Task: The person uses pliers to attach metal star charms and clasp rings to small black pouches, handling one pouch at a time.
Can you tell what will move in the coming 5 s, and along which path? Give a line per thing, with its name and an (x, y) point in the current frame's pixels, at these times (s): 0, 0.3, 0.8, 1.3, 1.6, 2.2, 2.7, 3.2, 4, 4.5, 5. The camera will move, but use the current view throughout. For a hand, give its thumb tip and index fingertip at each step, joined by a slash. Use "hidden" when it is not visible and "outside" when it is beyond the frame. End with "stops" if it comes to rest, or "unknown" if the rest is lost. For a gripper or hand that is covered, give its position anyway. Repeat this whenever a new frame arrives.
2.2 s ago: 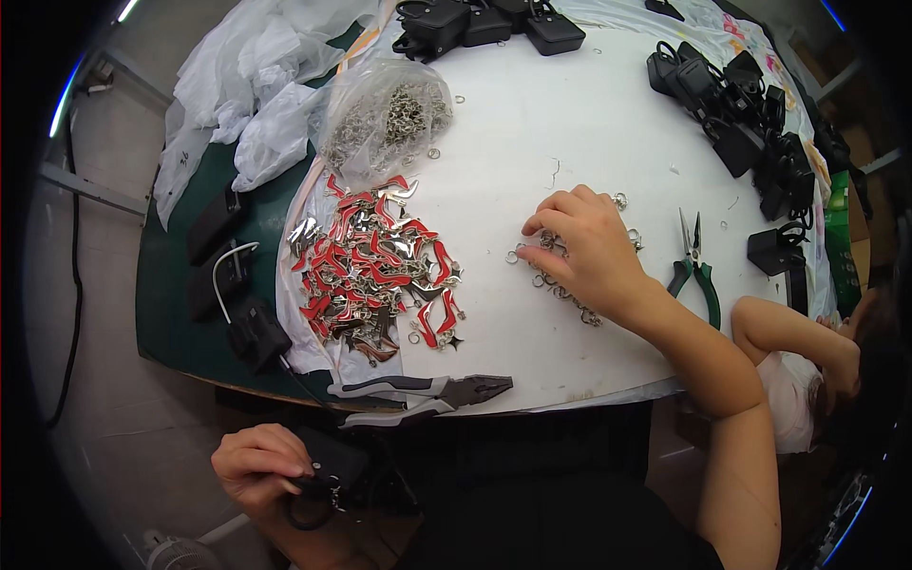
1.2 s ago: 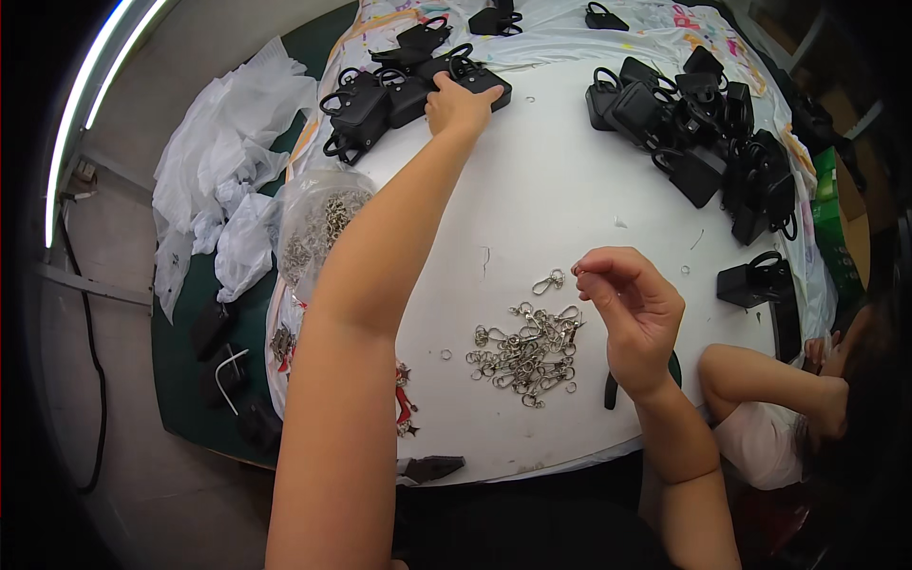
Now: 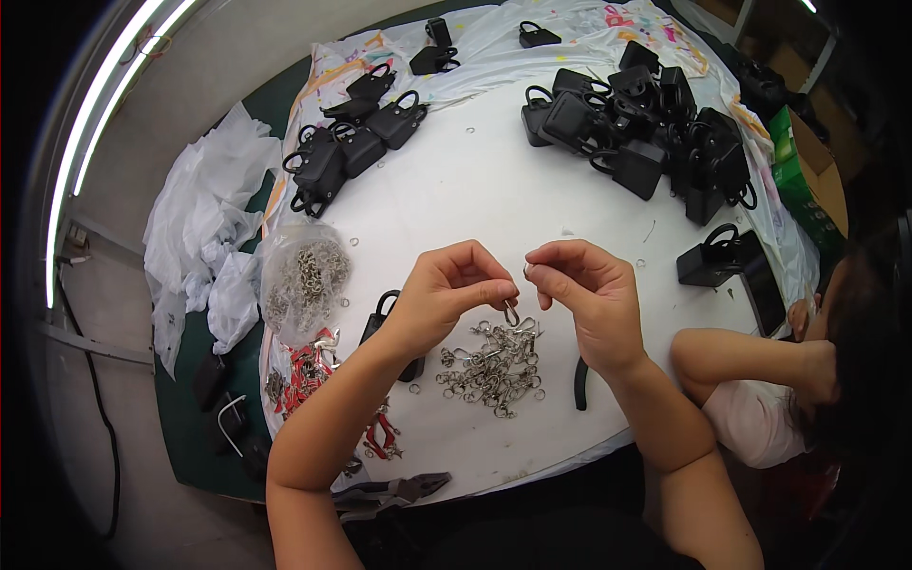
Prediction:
small black pouch: (390, 342) (390, 342) (390, 342) (390, 342) (390, 342) (390, 342) (390, 342) (393, 339) (408, 421) (409, 419) (403, 412)
silver swivel clasp: (510, 309) (488, 345) (479, 371) (464, 378) (465, 373) (462, 387) (470, 384) (489, 348) hidden hidden hidden
small silver jump ring: (529, 268) (494, 339) (495, 354) (475, 372) (480, 372) (472, 382) (475, 375) (494, 330) (459, 407) (459, 413) (473, 422)
left hand: (511, 287)/(501, 285) (484, 356)/(475, 331) (485, 392)/(466, 361) (477, 386)/(458, 362) (468, 380)/(455, 362) (462, 400)/(446, 375) (463, 407)/(440, 384) (410, 354)/(380, 304) (454, 437)/(418, 388) (450, 439)/(421, 393) (443, 430)/(428, 412)
right hand: (535, 273)/(527, 259) (507, 349)/(496, 335) (505, 356)/(497, 345) (486, 375)/(479, 361) (490, 376)/(483, 365) (481, 390)/(473, 377) (482, 375)/(475, 363) (499, 338)/(501, 326) (463, 411)/(468, 403) (465, 418)/(468, 409) (457, 410)/(455, 397)

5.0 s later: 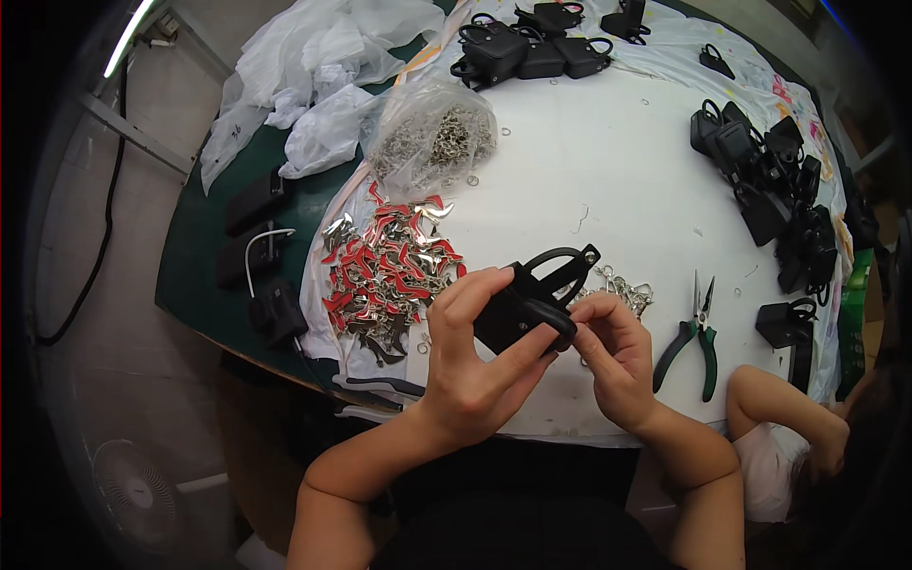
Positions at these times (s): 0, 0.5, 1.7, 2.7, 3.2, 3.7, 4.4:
small black pouch: (522, 313) (553, 360) (553, 381) (556, 387) (549, 387) (539, 402) (537, 399)
gray-handled pliers: (406, 399) (439, 407) hidden (327, 453) (265, 382) (346, 417) (407, 398)
small silver jump ring: (579, 355) (587, 369) (604, 369) (607, 371) (595, 371) (593, 389) (576, 394)
left hand: (536, 353)/(553, 324) (453, 429)/(436, 390) (443, 410)/(434, 393) (338, 475)/(344, 474) (252, 365)/(271, 368) (308, 412)/(349, 420) (417, 418)/(433, 447)
right hand: (565, 337)/(570, 323) (585, 371)/(591, 365) (605, 368)/(609, 364) (607, 370)/(610, 369) (599, 369)/(601, 367) (591, 387)/(598, 385) (578, 394)/(581, 386)

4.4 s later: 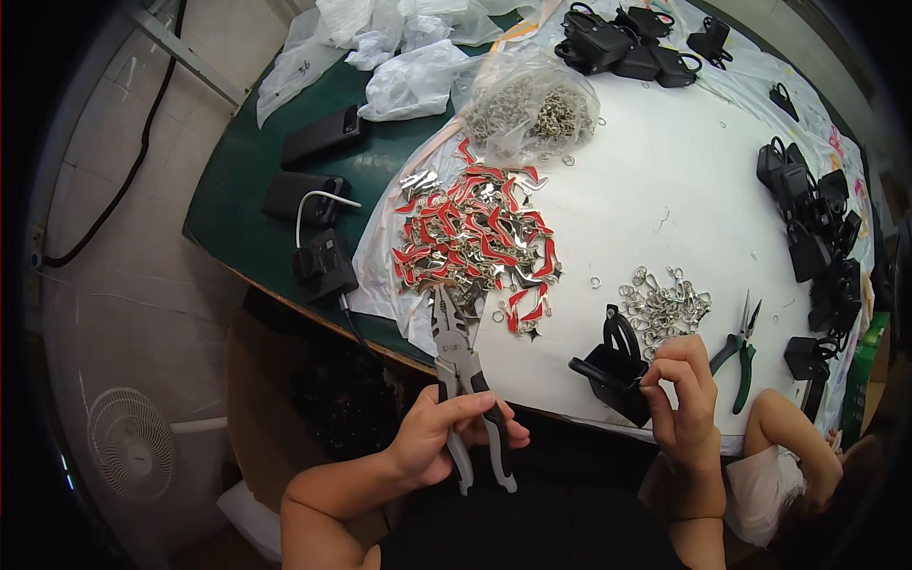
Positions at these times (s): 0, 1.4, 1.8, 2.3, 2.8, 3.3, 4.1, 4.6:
small black pouch: (617, 382) (623, 367) (625, 382) (610, 388) (603, 382) (604, 379) (574, 389) (596, 347)
gray-handled pliers: (459, 368) (537, 368) (521, 349) (512, 354) (506, 365) (515, 363) (528, 371) (528, 371)
green needle-nose pliers: (741, 341) (741, 341) (741, 341) (707, 411) (670, 426) (675, 421) (670, 425) (743, 317)
silver swivel clasp: hidden hidden (617, 352) (616, 370) (616, 377) (626, 373) (609, 399) (624, 341)
small silver jump ring: (640, 383) (626, 399) (608, 382) (602, 389) (599, 399) (607, 392) (594, 423) hidden
left hand: (481, 390)/(492, 422) (485, 368)/(485, 351) (488, 354)/(490, 325) (475, 354)/(501, 311) (461, 362)/(493, 315) (464, 358)/(503, 306) (568, 450)/(593, 334) (585, 378)/(611, 308)
right hand: (639, 384)/(648, 376) (616, 399)/(638, 394) (699, 373)/(759, 344) (695, 452)/(702, 390) (653, 459)/(689, 392) (657, 455)/(693, 389) (664, 447)/(688, 384) (722, 333)/(747, 298)

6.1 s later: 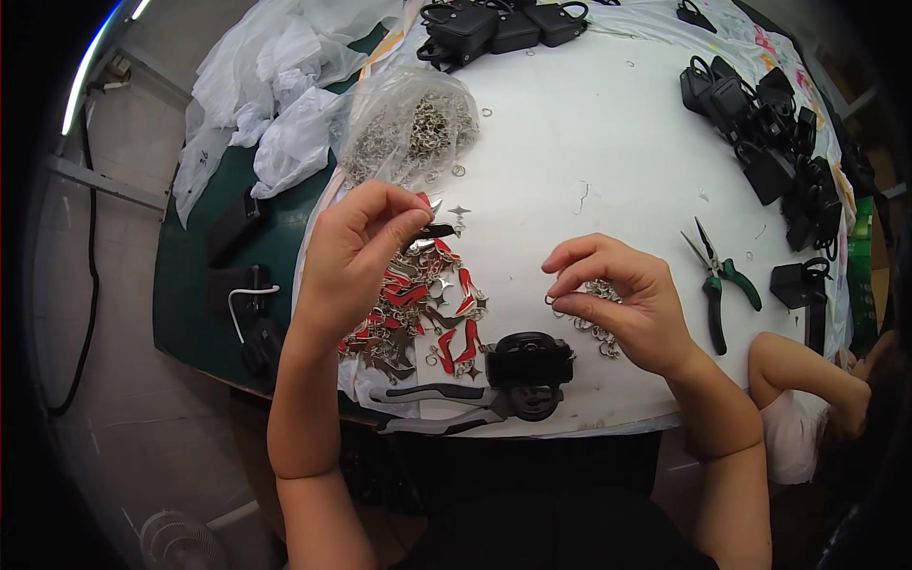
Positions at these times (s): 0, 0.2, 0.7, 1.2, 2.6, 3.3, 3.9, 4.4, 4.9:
small black pouch: (529, 363) (529, 363) (529, 363) (529, 363) (529, 363) (546, 301) (550, 332) (548, 334) (549, 345)
red shoe and star charm: (439, 228) (498, 260) (516, 268) (522, 281) (570, 288) hidden hidden hidden hidden
small silver jump ring: (550, 299) (521, 306) (546, 275) (535, 286) (567, 280) (564, 342) (558, 297) (556, 306) (558, 321)
left hand: (415, 218)/(419, 218) (470, 239)/(473, 235) (515, 288)/(525, 267) (510, 284)/(520, 274) (490, 418)/(496, 371) (513, 290)/(508, 264) (547, 321)/(538, 289) (537, 318)/(539, 289) (549, 346)/(548, 300)
right hand: (559, 302)/(557, 295) (535, 311)/(535, 301) (554, 273)/(548, 272) (547, 285)/(546, 286) (580, 283)/(578, 276) (575, 347)/(572, 338) (562, 307)/(564, 296) (559, 320)/(560, 293) (554, 330)/(563, 309)

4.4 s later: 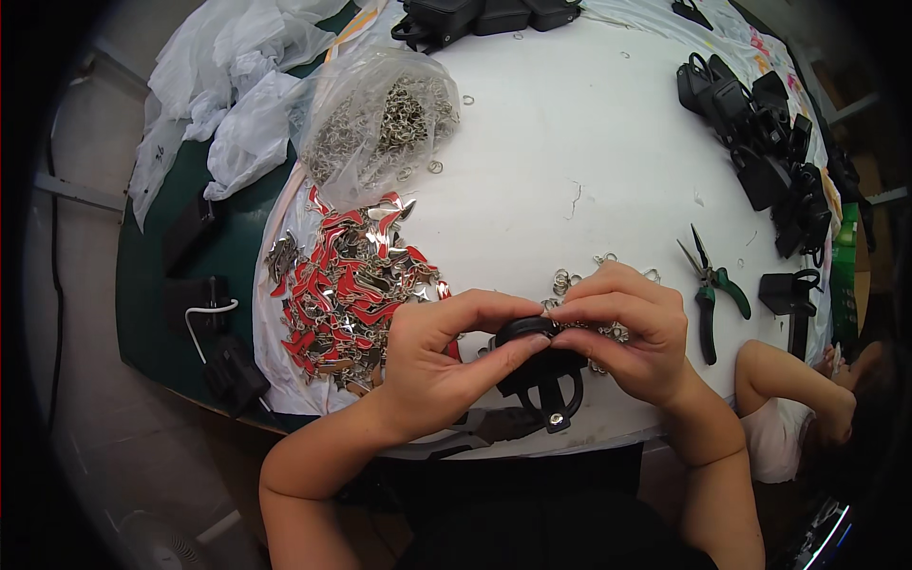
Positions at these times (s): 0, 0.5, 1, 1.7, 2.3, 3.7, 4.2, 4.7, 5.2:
small black pouch: (540, 356) (542, 369) (514, 364) (539, 338) (597, 395) (529, 395) (521, 394) (510, 381) (510, 382)
gray-handled pliers: (467, 429) (467, 429) (467, 429) (473, 424) (419, 420) (441, 428) (428, 432) (431, 430) (433, 425)
green needle-nose pliers: (710, 276) (710, 276) (710, 276) (710, 276) (710, 276) (709, 274) (647, 442) (637, 447) (637, 448)
silver swivel clasp: hidden hidden hidden (505, 395) (545, 433) hidden hidden hidden hidden
red shoe and star charm: hidden hidden (547, 337) (581, 338) (632, 406) (560, 406) (551, 413) (545, 401) (548, 398)
small silver jump ring: (550, 326) (553, 344) (551, 358) (578, 370) (630, 437) (554, 432) (545, 444) (543, 438) (544, 431)
left hand: (530, 341)/(533, 309) (543, 371)/(544, 324) (527, 355)/(513, 322) (511, 443)/(484, 405) (429, 459)/(399, 445) (424, 446)/(401, 419) (412, 451)/(410, 409) (398, 443)/(405, 399) (401, 432)/(410, 390)
right hand: (553, 341)/(556, 314) (548, 353)/(560, 332) (553, 373)/(557, 348) (579, 369)/(596, 361) (622, 435)/(646, 428) (705, 309)/(733, 275) (641, 465)/(683, 399) (624, 481)/(650, 416) (628, 481)/(651, 414)

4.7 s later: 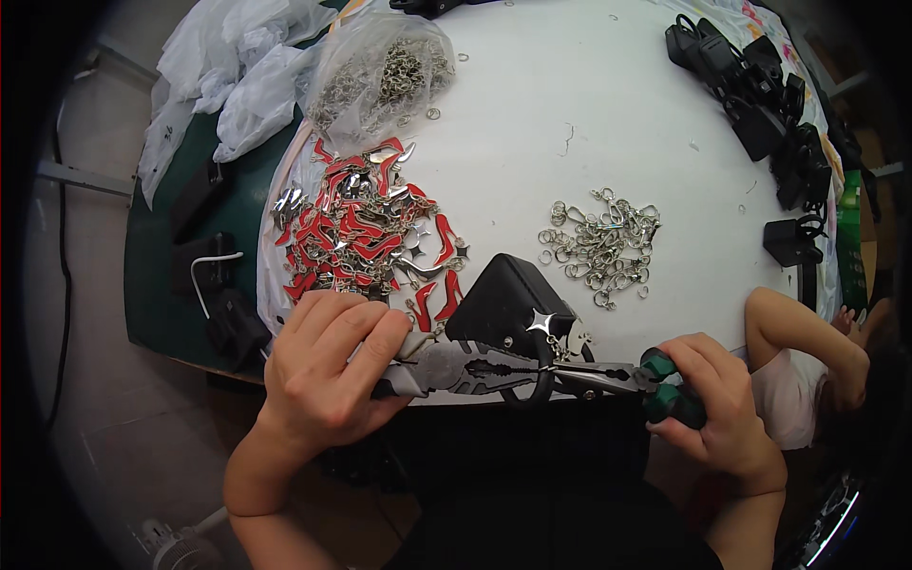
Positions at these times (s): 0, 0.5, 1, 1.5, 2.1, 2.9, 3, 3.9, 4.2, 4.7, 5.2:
small black pouch: (510, 308) (510, 309) (619, 264) (540, 378) (419, 416) hidden hidden hidden hidden hidden hidden
gray-handled pliers: (430, 368) (432, 361) (488, 384) (493, 365) stops
green needle-nose pliers: (648, 379) (648, 378) (732, 329) (697, 359) (732, 225) stops
red shoe and star charm: (547, 329) (550, 325) (662, 268) (591, 362) (460, 427) hidden hidden hidden hidden hidden hidden
small silver jump ring: (547, 370) (548, 362) (657, 298) (571, 377) (417, 400) hidden hidden hidden hidden hidden hidden
small silver jump ring: hidden hidden hidden hidden hidden (626, 204) (623, 205) (629, 212) (607, 225) (600, 241) (601, 241)
silver swivel clasp: hidden hidden hidden hidden hidden hidden hidden (594, 218) (580, 224) (595, 250) (599, 252)
left hand: (396, 384)/(401, 323) (399, 372)/(406, 312) (491, 406)/(472, 366) (558, 453)/(572, 318) (426, 440)/(459, 374) (303, 455)/(300, 416) (397, 389)/(395, 345) (578, 228)/(569, 222) (579, 197)/(567, 212) (544, 249)/(543, 219) (483, 274)/(545, 174)
right hand: (637, 427)/(660, 350) (641, 426)/(661, 348) (720, 377)/(752, 309) (683, 399)/(704, 315) (591, 271)/(584, 242) (635, 211)/(628, 195) (635, 207)/(630, 197) (635, 217)/(630, 204) (617, 239)/(610, 224) (607, 245)/(600, 237) (609, 246)/(603, 241)

